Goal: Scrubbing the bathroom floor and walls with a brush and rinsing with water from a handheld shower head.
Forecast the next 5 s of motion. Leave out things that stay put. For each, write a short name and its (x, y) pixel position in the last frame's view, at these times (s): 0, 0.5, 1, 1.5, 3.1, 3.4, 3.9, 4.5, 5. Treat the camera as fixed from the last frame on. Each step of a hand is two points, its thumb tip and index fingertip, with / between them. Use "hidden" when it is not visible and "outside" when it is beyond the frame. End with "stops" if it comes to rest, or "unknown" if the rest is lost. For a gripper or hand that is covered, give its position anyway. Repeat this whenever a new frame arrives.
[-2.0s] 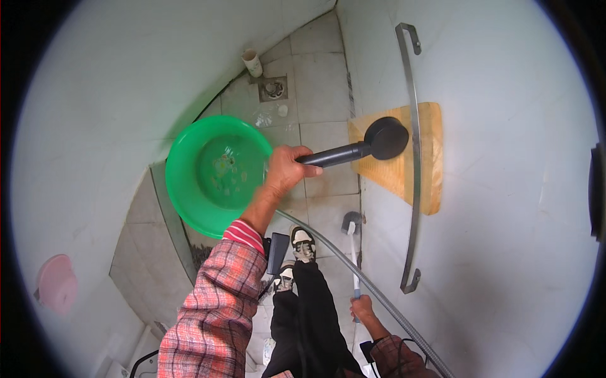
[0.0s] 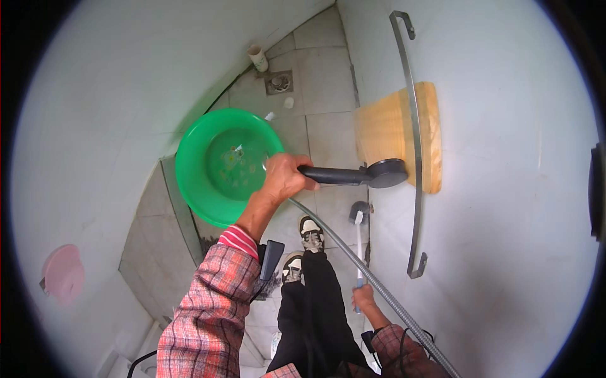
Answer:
black handheld shower head: (360, 176) (365, 168) (361, 165) (357, 150) (350, 245) (375, 242) (387, 248) (362, 245) (320, 229)
long white-handled scrub brush: (360, 249) (360, 247) (359, 248) (359, 246) (318, 221) (354, 214) (370, 206) (345, 211) (286, 188)
green plastic basin: (231, 167) (231, 167) (231, 167) (231, 167) (231, 167) (231, 167) (234, 167) (227, 168) (178, 281)
left hand: (315, 187)/(309, 170) (319, 175)/(314, 160) (314, 176)/(310, 161) (317, 187)/(311, 175) (335, 267)/(339, 267) (285, 236)/(285, 243) (247, 210)/(251, 212) (228, 197)/(230, 196) (200, 326)/(195, 317)
right hand: (353, 288)/(353, 293) (352, 289)/(353, 292) (352, 289)/(352, 293) (353, 284)/(353, 292) (333, 265)/(332, 267) (362, 263)/(367, 266) (380, 283)/(388, 276) (358, 277)/(364, 274) (335, 269)/(346, 257)

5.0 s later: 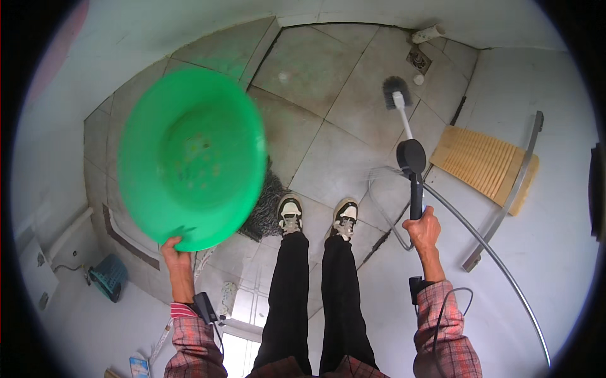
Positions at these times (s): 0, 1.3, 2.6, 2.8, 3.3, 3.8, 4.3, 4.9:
black handheld shower head: (416, 181) (311, 196) (226, 199) (209, 197) (203, 186) (231, 217) (226, 225) (201, 206)
long white-handled scrub brush: (408, 132) (374, 198) (380, 243) (381, 250) (371, 260) (376, 267) (376, 274) (374, 268)
green plastic basin: (192, 159) (133, 170) stops
left hand: (178, 238)/(173, 223) (338, 200)/(333, 204) (215, 194)/(238, 197) (208, 188)/(227, 193) (202, 182)/(216, 190) (230, 213)/(245, 219) (228, 222)/(240, 229) (197, 203)/(216, 209)
right hand: (410, 223)/(423, 216) (383, 252)/(394, 252) (385, 290)/(386, 297) (380, 292)/(381, 298) (377, 297)/(378, 303) (380, 303)/(382, 309) (383, 308)/(384, 313) (380, 298)/(380, 304)

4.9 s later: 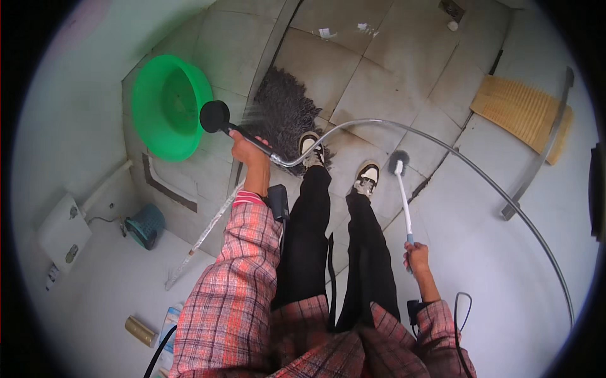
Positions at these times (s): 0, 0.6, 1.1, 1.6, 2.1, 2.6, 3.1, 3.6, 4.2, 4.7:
black handheld shower head: (234, 130) (230, 115) (247, 89) (269, 86) (277, 75) (276, 77) (273, 81) (263, 105) (266, 84) (269, 94)
long white-handled scrub brush: (405, 205) (401, 199) (400, 201) (393, 204) (394, 211) (396, 217) (400, 221) (355, 166) (335, 158) (338, 156)
left hand: (229, 128)/(249, 133) (227, 116)/(246, 124) (245, 89)/(262, 102) (263, 84)/(280, 97) (274, 74)/(291, 88) (268, 78)/(286, 91) (267, 77)/(283, 93) (261, 107)/(274, 118) (264, 86)/(271, 99) (268, 93)/(277, 106)
right hand: (407, 240)/(407, 246) (403, 237)/(402, 243) (401, 239)/(400, 245) (395, 239)/(397, 246) (395, 246)/(394, 253) (395, 251)/(395, 258) (397, 252)/(399, 259) (383, 203)/(391, 208) (368, 198)/(378, 201) (367, 195)/(376, 199)

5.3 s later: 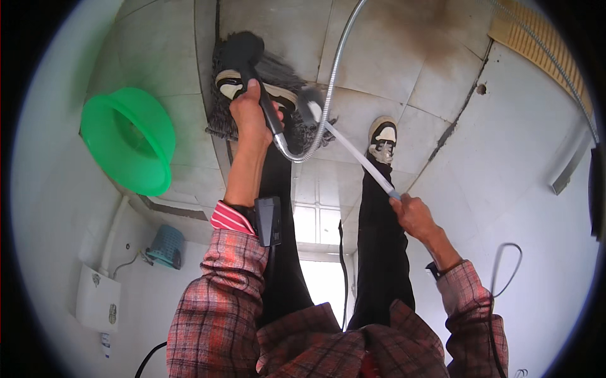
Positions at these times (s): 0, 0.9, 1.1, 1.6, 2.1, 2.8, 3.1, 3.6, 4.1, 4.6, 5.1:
black handheld shower head: (253, 79) (274, 77) (310, 76) (330, 98) (348, 62) (383, 112) (388, 107) (408, 111) (412, 104) (387, 97) (359, 105)
long white-handled scrub brush: (355, 153) (348, 166) (390, 169) (404, 161) (422, 180) (387, 219) (385, 188) (380, 195) (370, 183) (399, 181) (419, 189)
left hand: (254, 81)/(266, 95) (279, 77)/(283, 94) (310, 82)/(312, 100) (330, 108)/(318, 120) (345, 76)/(317, 70) (383, 119)/(353, 99) (386, 114)/(358, 93) (411, 115)/(380, 99) (416, 109)/(380, 89) (388, 101)/(352, 102) (361, 102)/(345, 128)
right hand: (393, 201)/(403, 208) (369, 214)/(375, 219) (409, 224)/(417, 231) (418, 226)/(424, 237) (432, 233)/(433, 241) (386, 268)/(381, 280) (380, 241)/(375, 251) (377, 247)/(372, 256) (373, 241)/(375, 243) (390, 234)/(385, 251) (416, 243)/(417, 252)

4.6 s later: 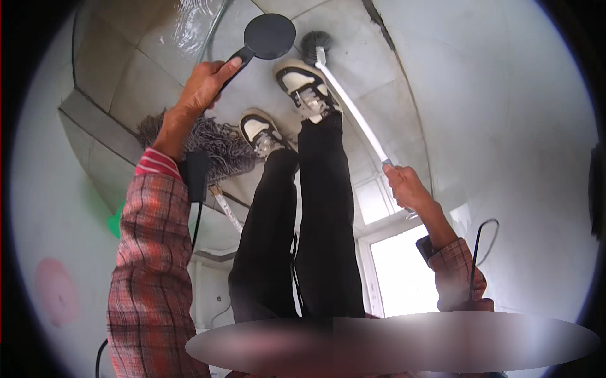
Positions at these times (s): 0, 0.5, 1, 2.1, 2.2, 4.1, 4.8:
black handheld shower head: (245, 55) (229, 81) (250, 104) (293, 51) (294, 52) (266, 114) (253, 117)
long white-handled scrub brush: (355, 111) (374, 103) (389, 117) (380, 124) (383, 127) (348, 150) (316, 107)
left hand: (240, 57)/(229, 83) (225, 78)/(239, 105) (250, 108)/(252, 123) (295, 60)/(287, 80) (294, 61)/(286, 81) (263, 120)/(264, 132) (254, 125)/(261, 135)
right hand: (386, 172)/(394, 193) (413, 164)/(426, 174) (448, 170)/(464, 178) (427, 169)/(441, 182) (427, 178)/(441, 191) (400, 158)/(409, 158) (363, 68)/(373, 63)

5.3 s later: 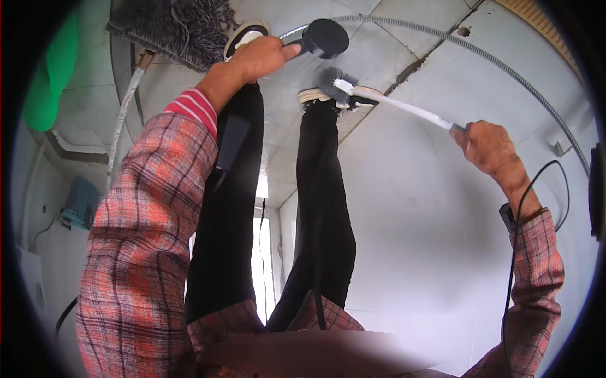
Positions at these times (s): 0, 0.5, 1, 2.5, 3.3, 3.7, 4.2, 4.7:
black handheld shower head: (301, 46) (309, 20) hidden outside outside hidden (136, 127) (82, 73)
long white-handled scrub brush: (400, 105) (451, 108) (400, 144) (361, 152) (367, 108) (416, 9) (304, 106) (251, 76)
left hand: (299, 46)/(275, 59) (306, 22)/(282, 35) unknown
right hand: (460, 133)/(472, 143) (490, 144)/(496, 149) (412, 205)/(411, 219) (326, 196)/(317, 203) (355, 176)/(354, 185) (399, 68)/(392, 83) (346, 167)/(359, 173) (306, 152)/(322, 158)

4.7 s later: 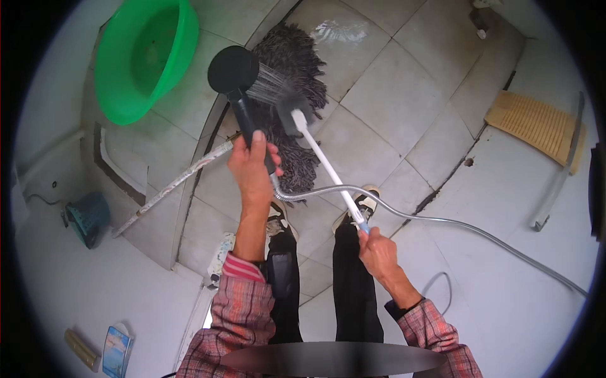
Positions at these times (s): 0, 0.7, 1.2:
black handheld shower head: (242, 109) (241, 84) (243, 53)
long white-handled scrub brush: (331, 173) (329, 125) (305, 100)
left hand: (260, 132)/(265, 142) (250, 104)/(257, 116) (249, 72)/(254, 85)
right hand: (361, 231)/(370, 239) (345, 175)/(356, 189) (321, 152)/(327, 164)

